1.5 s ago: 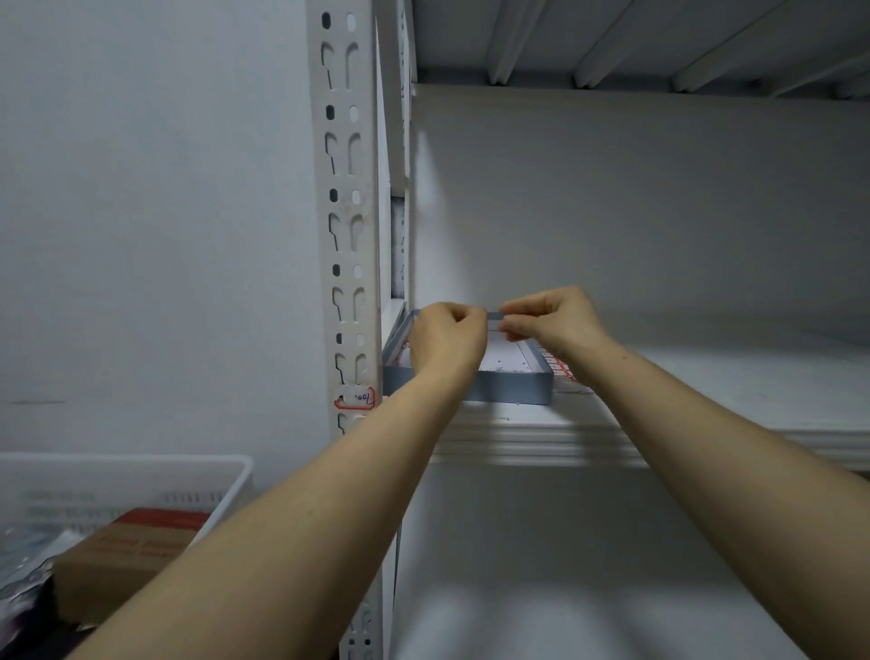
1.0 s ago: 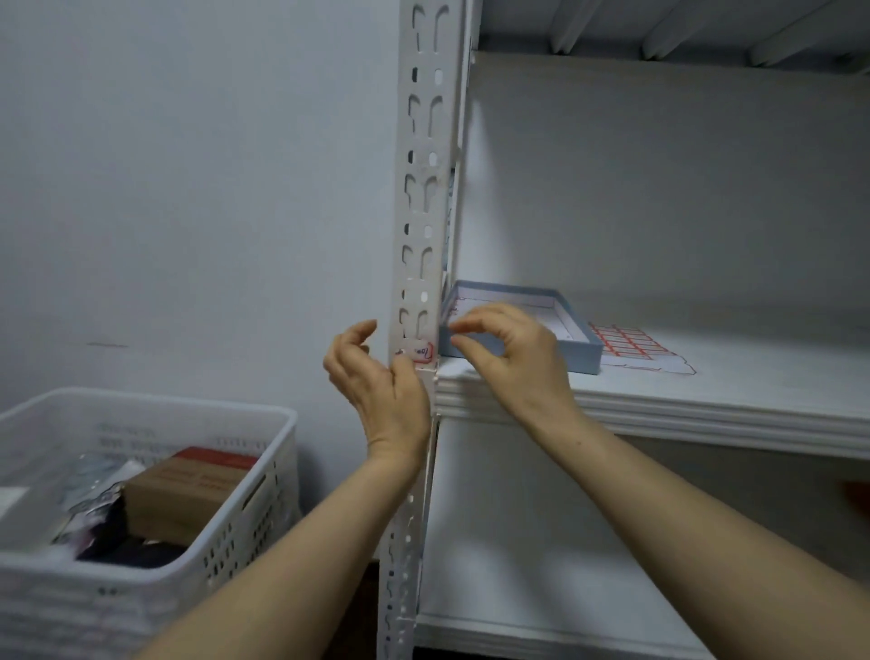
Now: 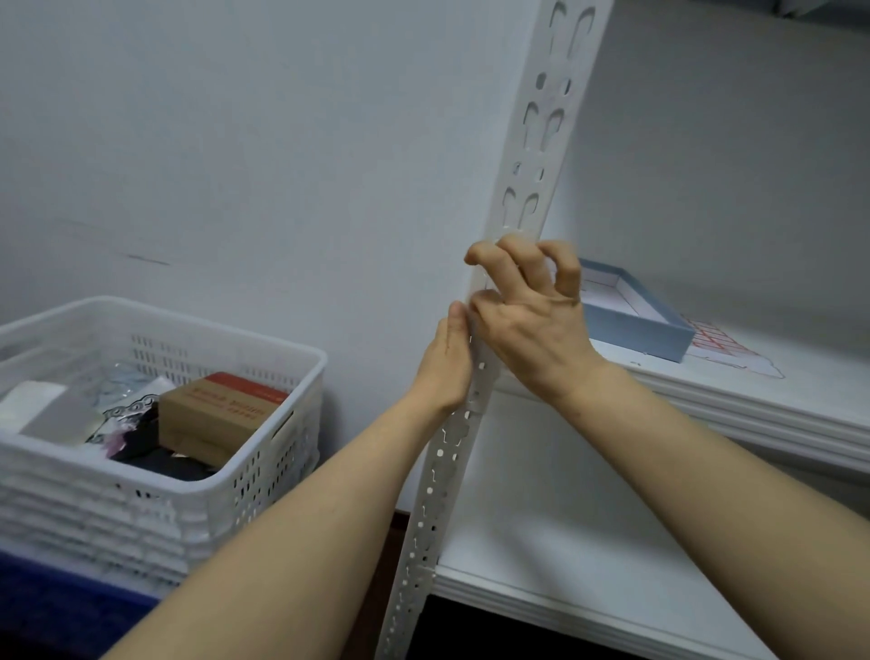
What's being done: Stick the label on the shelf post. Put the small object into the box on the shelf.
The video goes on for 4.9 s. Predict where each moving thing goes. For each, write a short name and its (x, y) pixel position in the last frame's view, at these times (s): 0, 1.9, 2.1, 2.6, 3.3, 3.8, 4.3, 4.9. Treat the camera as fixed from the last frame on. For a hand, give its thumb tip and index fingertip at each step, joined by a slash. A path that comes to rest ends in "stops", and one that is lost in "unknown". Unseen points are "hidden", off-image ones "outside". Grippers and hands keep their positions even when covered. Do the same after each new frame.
small white label scrap: hidden hidden hidden (492, 313) (493, 318) (552, 299) (655, 275) (679, 252)
left hand: (455, 297)/(473, 304) (453, 304)/(468, 310) (453, 302)/(471, 311) (454, 303)/(469, 313) (453, 302)/(471, 313) (454, 313)/(459, 329) (646, 277)/(643, 269) (667, 252)/(695, 252)

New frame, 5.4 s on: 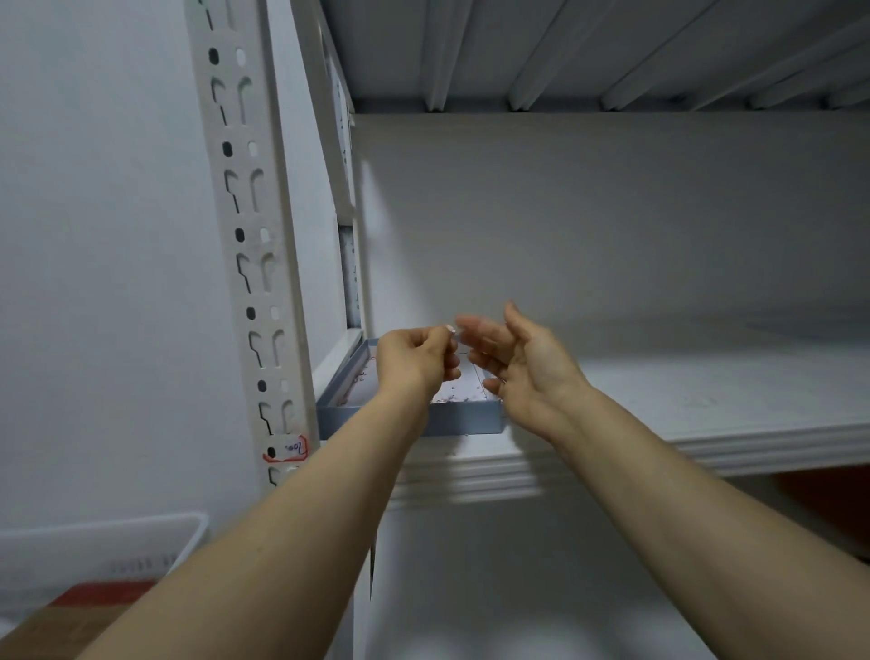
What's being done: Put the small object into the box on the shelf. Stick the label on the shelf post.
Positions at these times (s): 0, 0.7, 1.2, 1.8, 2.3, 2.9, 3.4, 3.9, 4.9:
left hand: (445, 332)/(457, 348) (448, 335)/(448, 350) (423, 343)/(420, 384) (416, 349)/(420, 360) (410, 355)/(426, 358) (408, 361)/(425, 351) (320, 429)/(290, 358) (302, 427)/(306, 427) (304, 434)/(302, 423)
right hand: (502, 304)/(453, 326) (461, 353)/(458, 351) (434, 468)/(411, 447) (485, 362)/(461, 352) (435, 354)/(438, 350) (455, 366)/(444, 364) (387, 374)/(360, 359) (329, 422)/(287, 408) (323, 422)/(285, 427)

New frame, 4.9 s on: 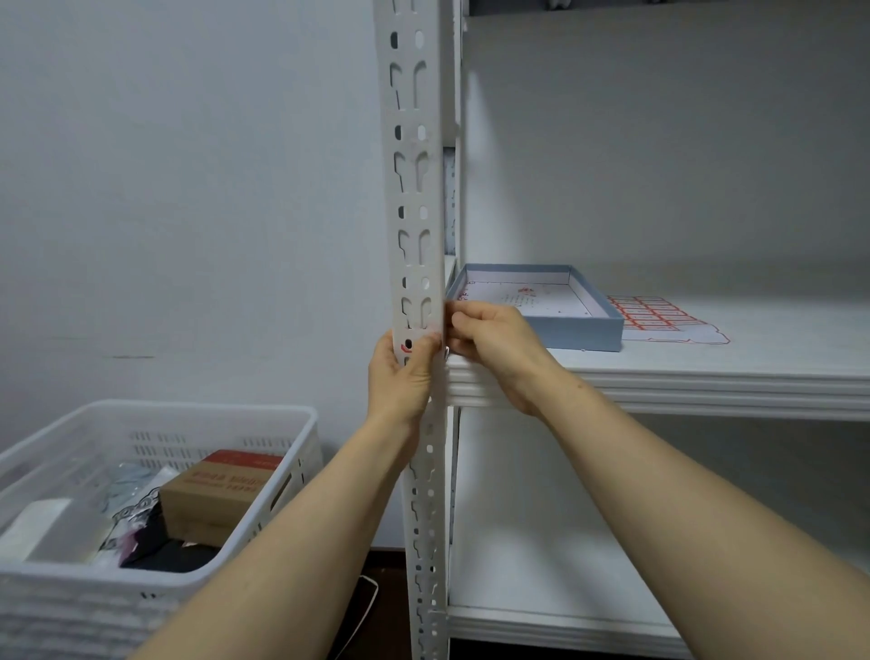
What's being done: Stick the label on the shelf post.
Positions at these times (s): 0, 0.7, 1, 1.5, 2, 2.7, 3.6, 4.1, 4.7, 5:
left hand: (434, 332)/(429, 324) (437, 333)/(425, 324) (437, 330)/(432, 324) (438, 332)/(433, 324) (437, 332)/(432, 325) (434, 336)/(430, 326) (435, 335)/(427, 326) (433, 337)/(428, 326) (432, 335)/(438, 339) (438, 331)/(434, 337)
right hand: (453, 322)/(427, 320) (450, 317)/(429, 334) (452, 317)/(430, 332) (453, 317)/(430, 331) (453, 320)/(434, 335) (452, 319)/(426, 329) (452, 318)/(430, 329) (452, 318)/(428, 327) (450, 321)/(433, 338) (452, 320)/(431, 331)

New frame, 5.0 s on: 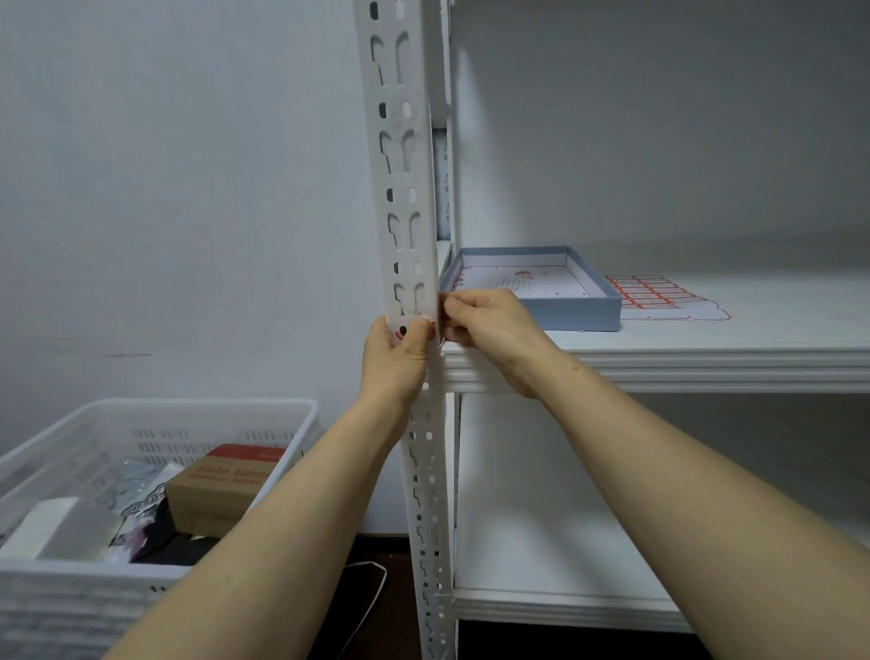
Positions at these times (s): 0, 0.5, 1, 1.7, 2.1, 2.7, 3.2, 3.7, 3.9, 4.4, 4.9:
left hand: (432, 316)/(430, 323) (424, 324)/(425, 320) (425, 319)/(410, 316) (430, 304)/(421, 309) (414, 288)/(397, 305) (420, 291)/(400, 302) (414, 295)/(424, 305) (416, 295)/(410, 302) (416, 295)/(408, 303) (415, 300)/(402, 309) (396, 307)/(385, 311)
right hand: (447, 305)/(425, 317) (444, 307)/(426, 321) (448, 307)/(427, 320) (447, 308)/(432, 323) (448, 310)/(442, 327) (447, 310)/(441, 327) (451, 310)/(443, 325) (447, 302)/(438, 322) (450, 302)/(431, 316) stops

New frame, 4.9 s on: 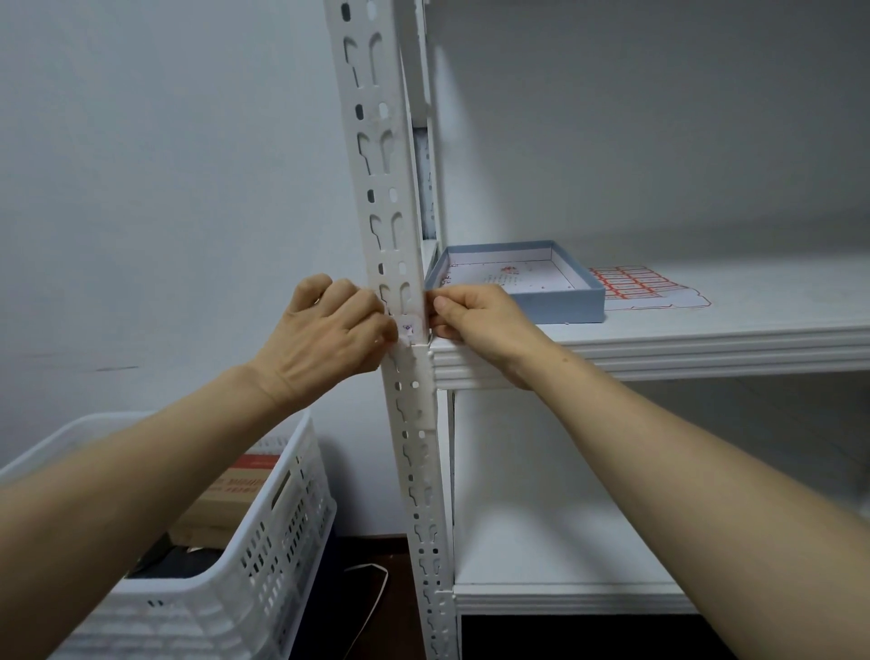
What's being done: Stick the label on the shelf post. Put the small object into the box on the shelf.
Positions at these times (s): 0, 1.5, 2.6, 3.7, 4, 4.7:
red and white label piece: (397, 331) (379, 316) (564, 232) (567, 216) (561, 218) (559, 226)
left hand: (381, 308)/(371, 312) (382, 315)/(372, 331) (567, 229)/(565, 215) (554, 213)/(567, 214) (550, 209)/(555, 185) (551, 220)/(552, 222)
right hand: (439, 305)/(415, 309) (444, 311)/(429, 298) (561, 234)/(559, 235) (570, 220)/(578, 209) (566, 226)/(567, 211) (567, 237)/(562, 220)

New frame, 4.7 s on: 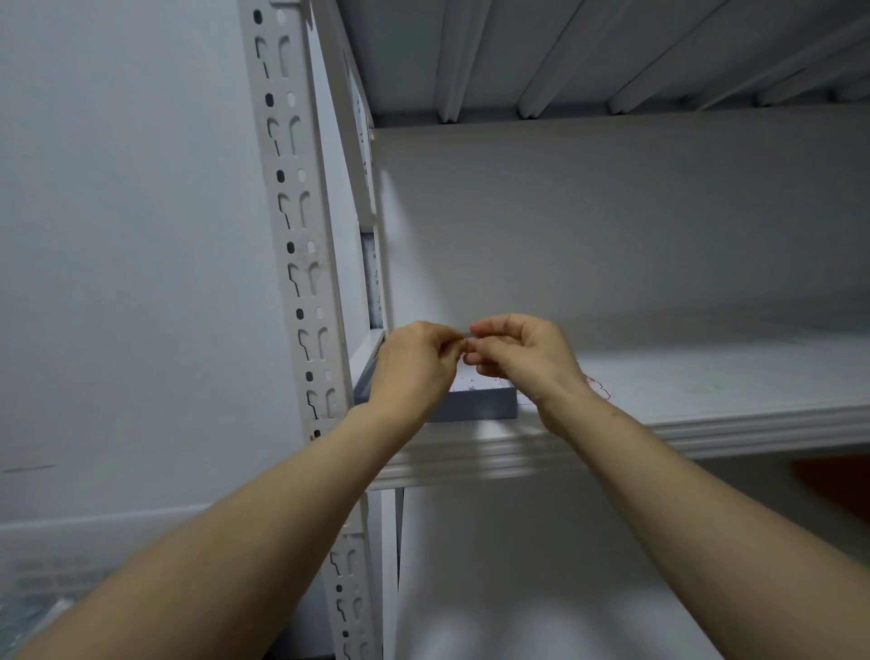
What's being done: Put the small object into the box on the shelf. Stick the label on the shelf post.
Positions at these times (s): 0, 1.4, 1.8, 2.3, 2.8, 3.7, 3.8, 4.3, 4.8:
left hand: (461, 333)/(465, 333) (466, 341)/(448, 356) (449, 344)/(456, 356) (475, 350)/(462, 355) (465, 363)/(458, 355) (322, 436)/(274, 394) (315, 440)/(277, 409) (332, 440)/(331, 409) (327, 430)/(327, 408)
right hand: (474, 347)/(469, 333) (500, 353)/(480, 338) (499, 351)/(478, 338) (497, 351)/(479, 338) (498, 350)/(478, 338) (389, 411)/(379, 403) (376, 416)/(366, 408) (361, 422)/(352, 413) (359, 423)/(348, 417)

